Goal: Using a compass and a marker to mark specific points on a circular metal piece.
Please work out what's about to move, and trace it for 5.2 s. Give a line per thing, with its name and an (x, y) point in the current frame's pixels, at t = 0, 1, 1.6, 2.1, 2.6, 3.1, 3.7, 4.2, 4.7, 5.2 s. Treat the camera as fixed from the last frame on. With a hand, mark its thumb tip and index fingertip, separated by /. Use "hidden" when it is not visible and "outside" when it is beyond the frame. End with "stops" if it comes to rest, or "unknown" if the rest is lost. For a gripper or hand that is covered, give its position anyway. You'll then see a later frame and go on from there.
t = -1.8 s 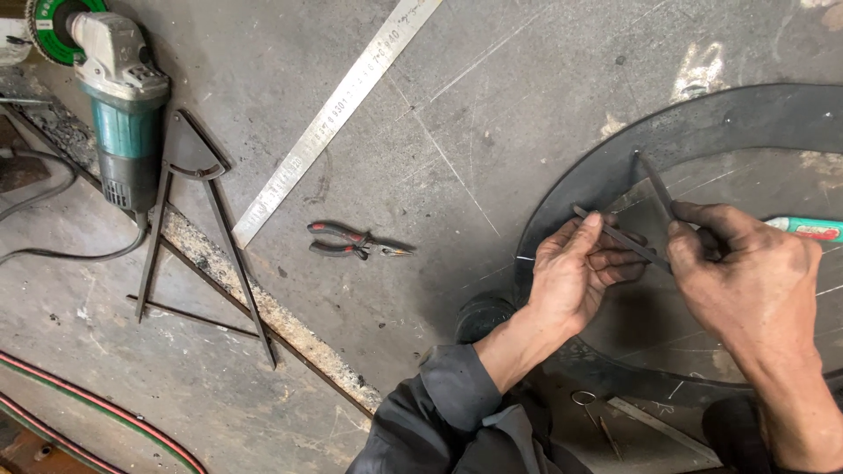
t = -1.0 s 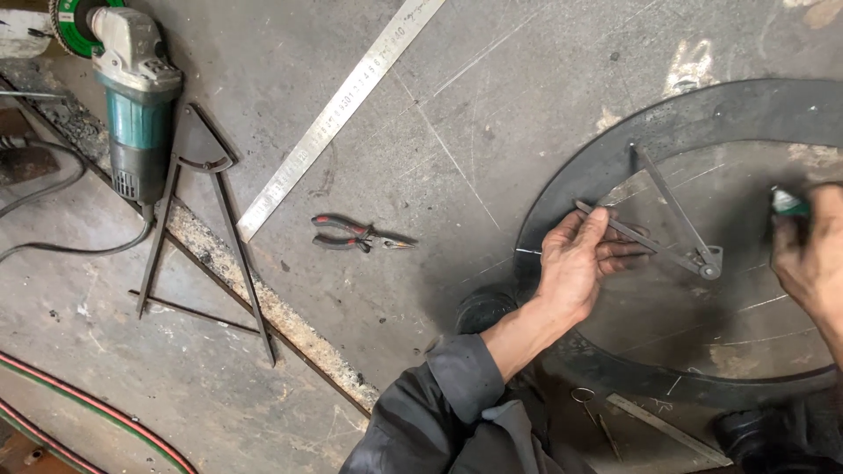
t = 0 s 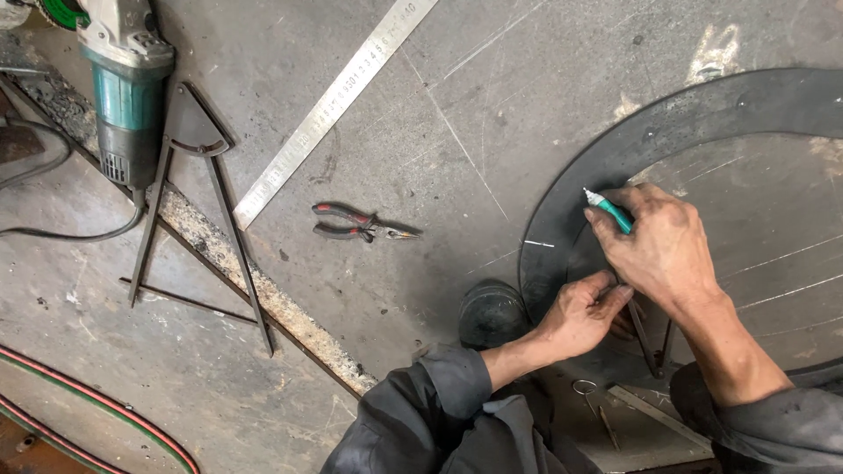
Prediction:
small metal compass: (648, 340) (618, 340) (597, 356) (658, 220) (654, 217) (657, 219) (660, 223) (670, 221) (671, 219) (652, 316)
green and white marker pen: (610, 211) (724, 183) (729, 189) (733, 195) (717, 197) (720, 196) (721, 192) (727, 184) (725, 182) (624, 194)
large dark metal ring: (644, 136) (644, 136) (632, 102) (657, 112) stops
left hand: (628, 292)/(619, 300) (597, 305)/(603, 307) (567, 310)/(581, 315) (592, 191)/(612, 193) (599, 188)/(619, 194) (601, 191)/(621, 195) (600, 190)/(622, 192) (606, 195)/(624, 203) (606, 198)/(627, 204) (626, 274)/(619, 283)
right hand: (592, 215)/(610, 198) (710, 186)/(742, 188) (788, 107)/(772, 130) (694, 187)/(730, 181) (671, 188)/(686, 172) (675, 188)/(689, 172) (678, 183)/(696, 174) (681, 183)/(709, 175) (683, 194)/(719, 174) (621, 205)/(631, 189)

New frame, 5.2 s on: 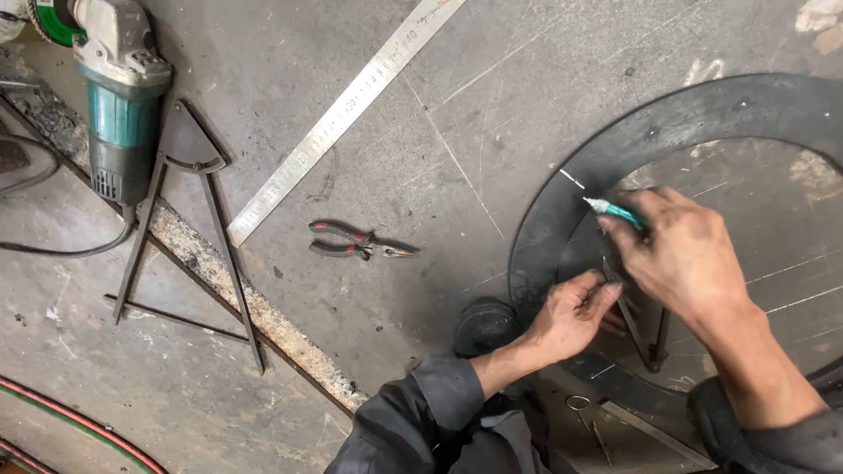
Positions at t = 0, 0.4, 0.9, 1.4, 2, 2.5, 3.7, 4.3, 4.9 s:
small metal compass: (643, 332) (642, 336) (644, 339) (641, 340) (611, 350) (612, 351) (591, 341) (510, 304) (507, 270)
green and white marker pen: (616, 212) (615, 199) (613, 198) (606, 196) (634, 194) (614, 191) (761, 153) (787, 216) (812, 274)
large dark metal ring: (652, 132) (652, 132) (652, 132) (652, 132) (652, 132) (652, 132) (652, 132) (652, 132) (661, 4)
left hand: (617, 290)/(610, 298) (618, 295)/(602, 309) (620, 295)/(605, 310) (619, 296)/(613, 303) (598, 310)/(602, 312) (602, 309)/(606, 311) (557, 299)/(575, 299) (507, 255)/(495, 258) (483, 211)/(505, 218)
right hand: (614, 222)/(622, 207) (603, 204)/(614, 185) (600, 206)/(610, 187) (595, 200)/(607, 184) (618, 196)/(629, 175) (597, 199)/(606, 177) (742, 187)/(758, 168) unknown

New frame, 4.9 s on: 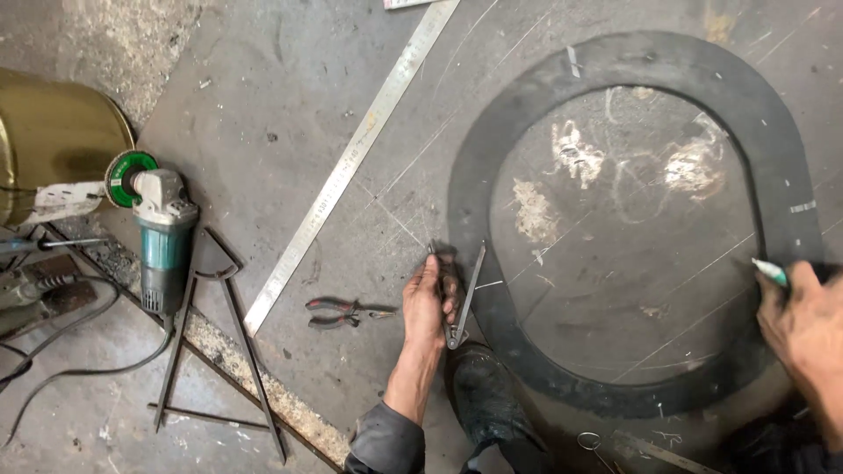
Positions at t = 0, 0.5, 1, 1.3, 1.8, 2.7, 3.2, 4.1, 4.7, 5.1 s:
small metal compass: (461, 303) (553, 236) (642, 161) (641, 153) (647, 150) (655, 144) (661, 145) (669, 150) (670, 156) (662, 168)
green and white marker pen: (772, 273) (731, 276) (674, 281) (674, 281) (674, 281) (674, 281) (674, 281) (674, 281) (684, 94) (613, 92)
large dark metal ring: (533, 90) (593, 99) stops
left hand: (432, 257)/(453, 260) (513, 196)/(536, 195) (591, 129)/(610, 129) (592, 124)/(610, 124) (596, 123)/(614, 123) (600, 119)/(620, 122) (604, 120)/(626, 125) stops
right hand: (769, 287)/(797, 312) (658, 287)/(688, 254) (661, 149)/(671, 129) (660, 140)/(669, 120) (665, 134)/(673, 118) (673, 124)/(685, 111) (679, 128)/(692, 115) (743, 195)/(764, 203) (665, 109)/(684, 80) (626, 107)/(638, 94)

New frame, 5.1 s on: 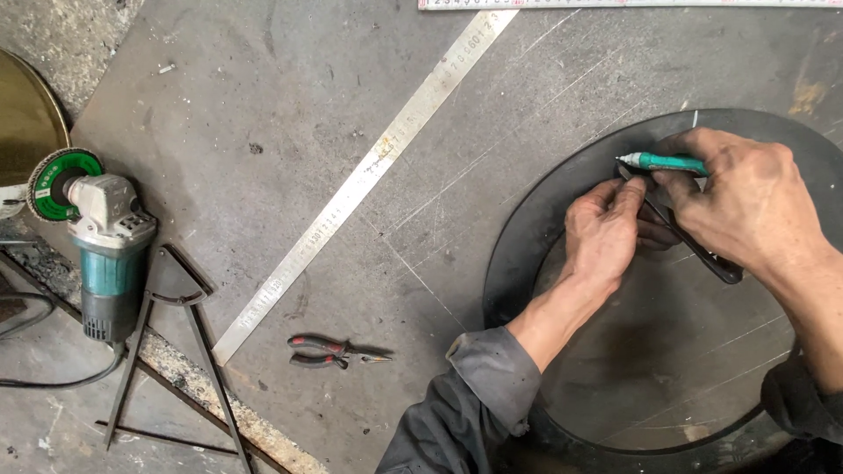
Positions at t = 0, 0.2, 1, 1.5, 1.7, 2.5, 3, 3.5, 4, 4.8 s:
small metal compass: (693, 242) (695, 243) (697, 252) (657, 256) (631, 278) (633, 230) (634, 229) (639, 227) (641, 223) (664, 228)
green and white marker pen: (665, 163) (668, 163) (654, 160) (736, 168) (751, 225) hidden hidden (699, 294) stops
left hand: (639, 179)/(653, 187) (640, 180)/(655, 187) (640, 178)/(655, 189) (611, 215)/(619, 219) (580, 241)/(596, 240) (580, 213)/(603, 218) (582, 210)/(602, 214) (585, 211)/(607, 215) (587, 208)/(606, 210) (590, 211)/(610, 217)
right hand: (669, 173)/(685, 161) (671, 171)/(683, 156) (667, 172)/(683, 159) (709, 171)/(733, 158) (735, 218)/(760, 207) (655, 215)/(664, 194) (657, 213)/(666, 193) (664, 211)/(677, 195) (662, 209)/(673, 189) (709, 211)/(721, 202)

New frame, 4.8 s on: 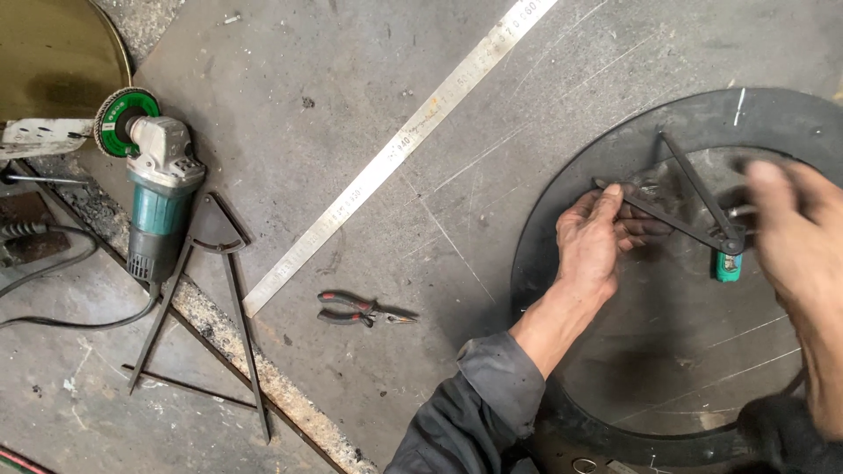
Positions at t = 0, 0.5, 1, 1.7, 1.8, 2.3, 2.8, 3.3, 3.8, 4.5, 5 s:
small metal compass: (688, 208) (686, 213) (670, 144) (650, 234) (651, 234) (651, 234) (651, 233) (678, 228) (633, 240) stops
green and white marker pen: (728, 261) (783, 190) (629, 185) (624, 174) (624, 174) (621, 171) (618, 169) (700, 176) hidden hidden hidden
left hand: (614, 188)/(633, 196) (618, 189)/(635, 197) (618, 189)/(633, 201) (618, 186)/(636, 200) (618, 187)/(636, 196) (619, 188)/(636, 197) (619, 195)/(637, 200) (623, 194)/(640, 201) (580, 229)/(601, 233) stops
right hand: (735, 192)/(746, 186) (772, 199)/(775, 187) (634, 194)/(654, 183) (630, 185)/(651, 165) (629, 185)/(648, 163) (630, 183)/(652, 166) (626, 180)/(651, 164) (691, 189)/(708, 177) (682, 225)/(696, 200) (662, 222)/(670, 210) (658, 220)/(666, 217)

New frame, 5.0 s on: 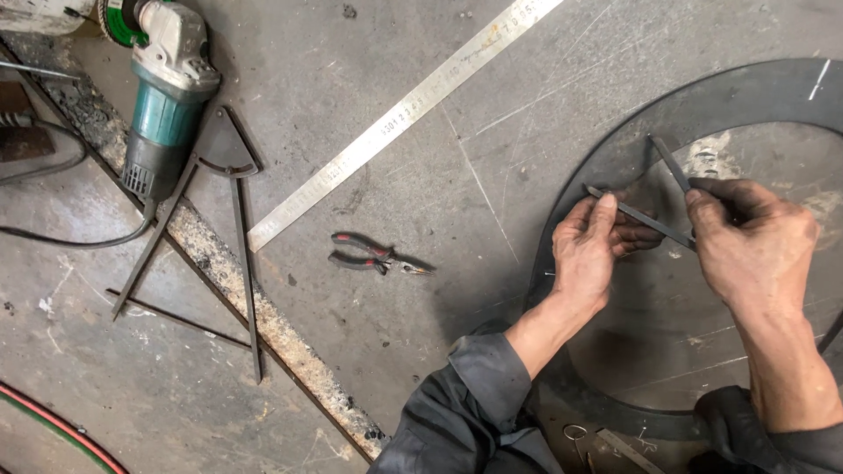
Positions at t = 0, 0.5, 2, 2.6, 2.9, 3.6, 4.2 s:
small metal compass: (661, 211) (664, 203) (677, 156) (673, 146) (675, 146) (681, 143) (687, 145)
green and white marker pen: hidden hidden (674, 203) (629, 194) stops
left hand: (607, 198)/(627, 203) (612, 198)/(632, 204) (625, 197)/(640, 209) (622, 204)/(638, 215) (627, 206)/(645, 211) (633, 216)/(648, 214) (637, 218)/(650, 208)
right hand: (695, 194)/(702, 193) (705, 186)/(722, 176) (684, 207)/(697, 176) (619, 207)/(632, 182) (622, 207)/(638, 181) (624, 212)/(643, 182) (626, 211)/(646, 178)

